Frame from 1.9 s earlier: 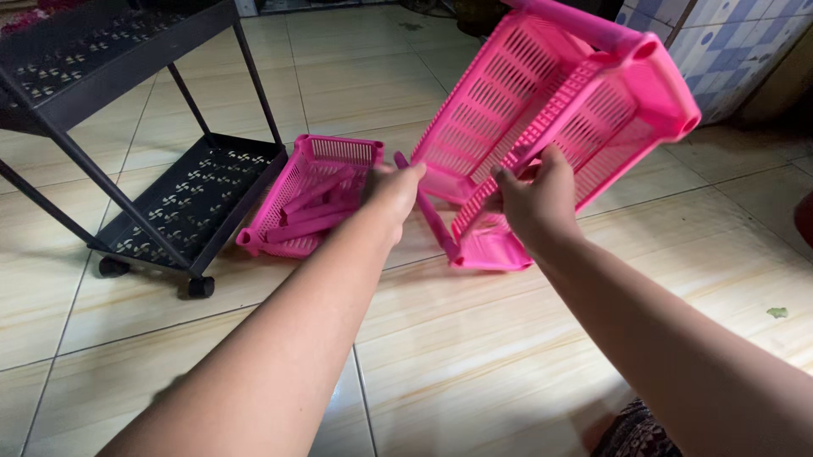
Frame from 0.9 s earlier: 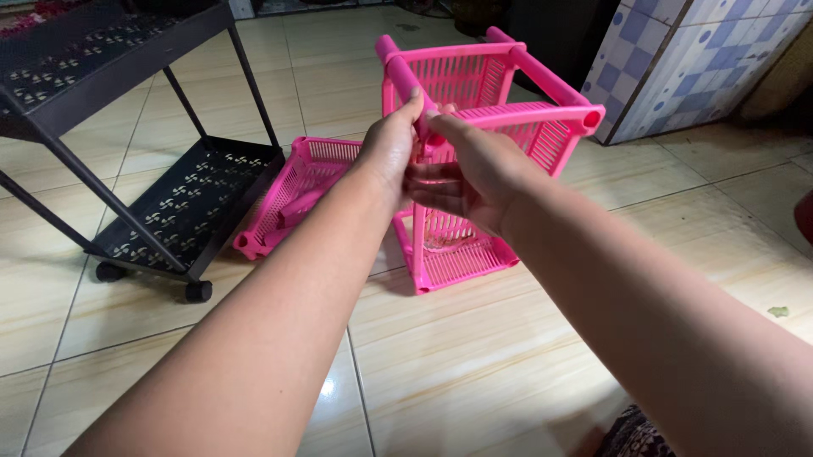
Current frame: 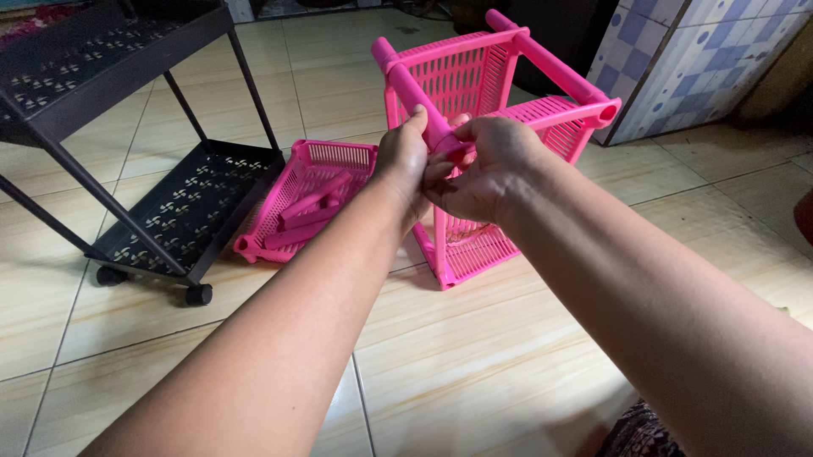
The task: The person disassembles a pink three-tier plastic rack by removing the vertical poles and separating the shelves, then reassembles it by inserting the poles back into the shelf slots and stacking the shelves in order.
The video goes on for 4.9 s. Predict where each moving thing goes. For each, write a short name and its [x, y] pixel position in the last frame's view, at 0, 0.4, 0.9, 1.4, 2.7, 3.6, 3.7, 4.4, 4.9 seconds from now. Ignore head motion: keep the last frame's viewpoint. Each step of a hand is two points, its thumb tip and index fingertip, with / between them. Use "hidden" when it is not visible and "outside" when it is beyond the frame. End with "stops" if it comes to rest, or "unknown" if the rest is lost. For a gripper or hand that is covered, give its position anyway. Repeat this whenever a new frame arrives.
pink two-tier plastic rack: [483, 146] [485, 150] [477, 142] [492, 126] [448, 168] [433, 173] [432, 173] [443, 169] [457, 167]
left hand: [415, 110]/[455, 126] [408, 106]/[438, 137] [410, 105]/[431, 127] [461, 201]/[454, 206] [385, 121]/[374, 127] [358, 82]/[345, 88] [355, 82]/[341, 85] [362, 84]/[363, 116] [395, 120]/[344, 124]
right hand: [460, 134]/[453, 131] [445, 130]/[448, 142] [446, 138]/[439, 153] [492, 187]/[504, 195] [539, 115]/[531, 132] [539, 83]/[513, 132] [537, 82]/[512, 132] [546, 97]/[523, 136] [527, 160]/[496, 195]

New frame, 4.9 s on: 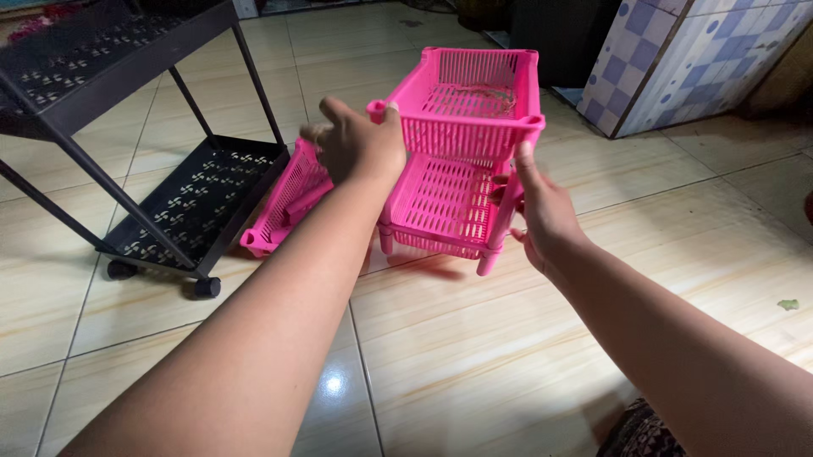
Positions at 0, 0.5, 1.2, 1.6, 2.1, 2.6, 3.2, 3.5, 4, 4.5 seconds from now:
pink two-tier plastic rack: [457, 155] [429, 159] [503, 175] [476, 146] [459, 145] [451, 145] [441, 160] [447, 158] [463, 159] [458, 156]
left hand: [394, 107]/[343, 112] [482, 189]/[465, 170] [407, 162]/[398, 131] [428, 151]/[384, 92] [467, 190]/[421, 162] [430, 175]/[394, 167] [374, 113]/[363, 117] [408, 110]/[357, 50] [444, 95]/[401, 48] [385, 95]/[381, 100]
right hand: [528, 146]/[497, 183] [459, 218]/[445, 213] [605, 207]/[619, 198] [570, 190]/[558, 189] [530, 188]/[527, 186] [488, 201]/[473, 194] [540, 121]/[495, 153] [549, 90]/[512, 124] [572, 95]/[534, 127] [574, 88]/[527, 142]

